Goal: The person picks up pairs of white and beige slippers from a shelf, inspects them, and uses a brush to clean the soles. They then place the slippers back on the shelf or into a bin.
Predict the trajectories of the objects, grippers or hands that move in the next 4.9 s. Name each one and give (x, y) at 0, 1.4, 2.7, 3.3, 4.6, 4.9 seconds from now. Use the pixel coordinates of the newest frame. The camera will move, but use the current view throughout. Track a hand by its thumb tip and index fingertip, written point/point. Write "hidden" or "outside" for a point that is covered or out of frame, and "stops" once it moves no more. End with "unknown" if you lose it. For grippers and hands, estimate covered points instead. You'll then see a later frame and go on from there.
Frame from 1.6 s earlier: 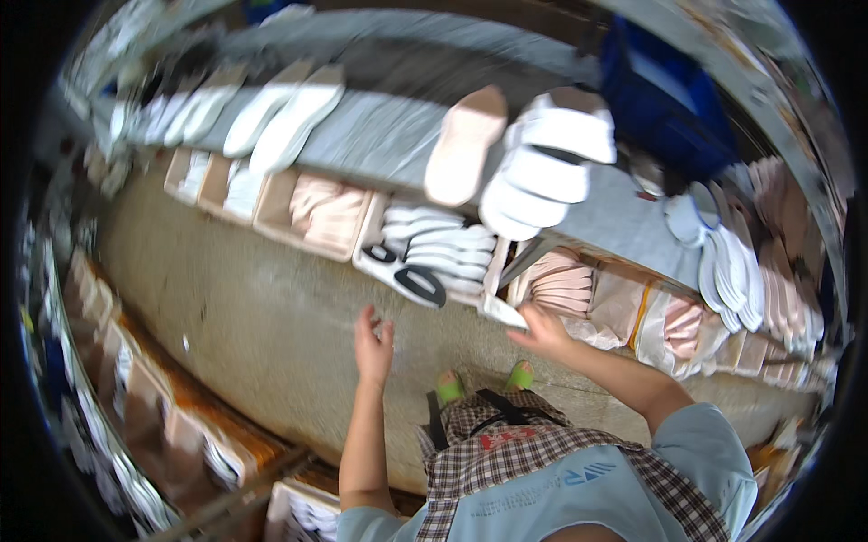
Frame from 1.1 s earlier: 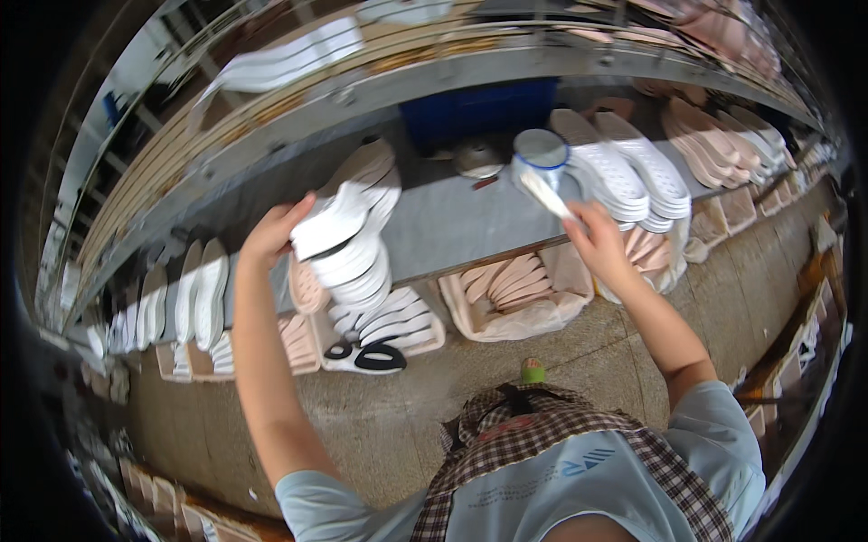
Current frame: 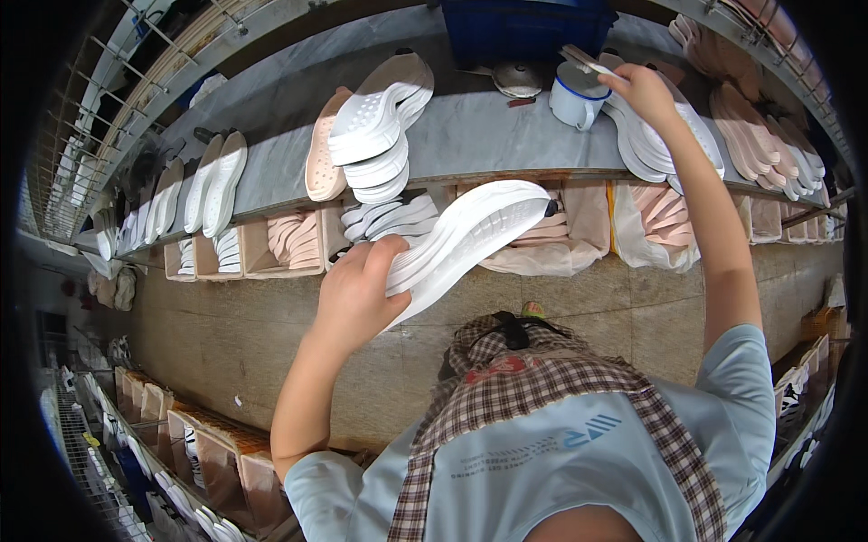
white cleaning brush: (589, 62) (401, 342) (407, 302) (407, 308) (421, 315) (408, 312)
white shoe sole: (454, 244) (428, 343) (428, 323) stops
left hand: (402, 284)/(402, 241) (390, 325)/(360, 315) (395, 304)/(364, 293) stops
right hand: (602, 83)/(613, 86) (425, 331)/(403, 320) (439, 297)/(418, 286) (438, 309)/(419, 301) (455, 320)/(439, 309) (438, 307)/(419, 294)

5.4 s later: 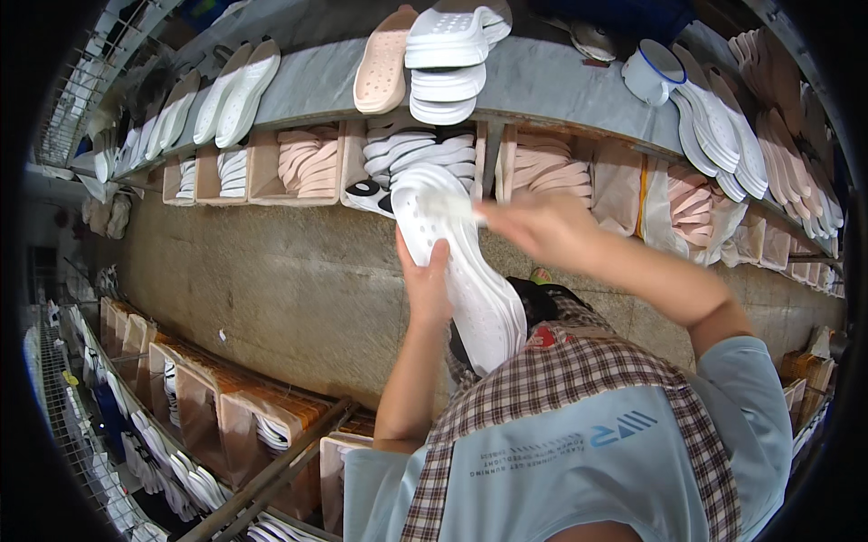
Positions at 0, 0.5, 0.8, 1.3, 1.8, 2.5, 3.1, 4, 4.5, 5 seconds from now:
white cleaning brush: (458, 210) (466, 203) (468, 198) (465, 233) (454, 226) (499, 194) (499, 200) (549, 196) (447, 141) (453, 248)
white shoe sole: (460, 270) (464, 274) (465, 267) (452, 272) (453, 276) (448, 273) (447, 268) (432, 269) (436, 265) (402, 284)
left hand: (441, 243)/(400, 222) (451, 248)/(411, 224) (450, 241)/(408, 219) (435, 244)/(398, 225) (430, 242)/(401, 225) (427, 239)/(394, 224) (427, 239)/(393, 222) (412, 240)/(386, 220) (418, 239)/(398, 216) (372, 274)/(350, 280)
right hand: (499, 238)/(481, 217) (513, 252)/(501, 235) (514, 237)/(500, 215) (501, 247)/(487, 231) (495, 249)/(479, 231) (513, 214)/(501, 196) (518, 232)/(506, 214) (556, 222)/(548, 203) (486, 182)/(472, 162) (467, 302)/(481, 280)

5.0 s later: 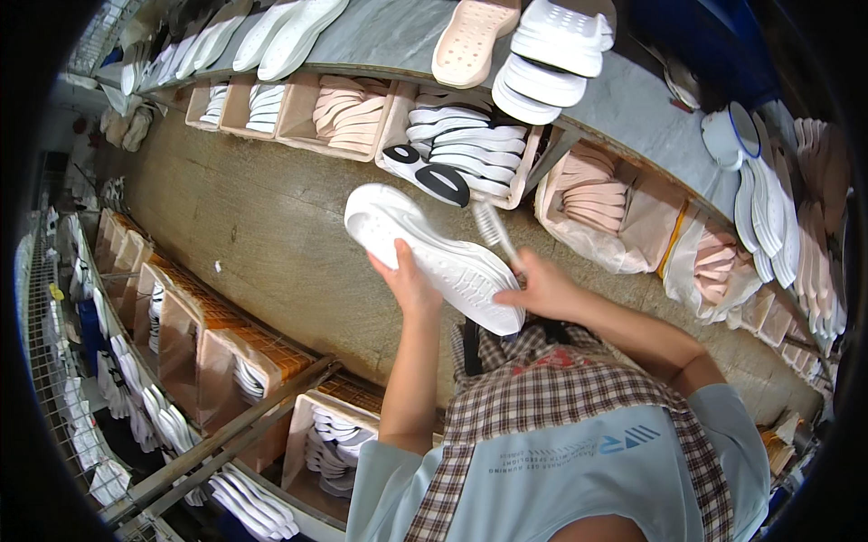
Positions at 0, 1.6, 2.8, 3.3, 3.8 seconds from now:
white cleaning brush: (498, 233) (711, 117) (730, 109) (734, 114) (720, 105)
white shoe sole: (564, 30) (564, 30) (606, 156) (561, 180) (500, 195)
left hand: (403, 239)/(375, 239) (470, 21)/(459, 17) (544, 221)/(599, 181) (557, 235)/(553, 164) (531, 247)/(464, 177)
right hand: (499, 293)/(517, 273) (715, 148)/(716, 144) (737, 115)/(740, 115) (738, 118)/(742, 118) (734, 137)/(731, 124)

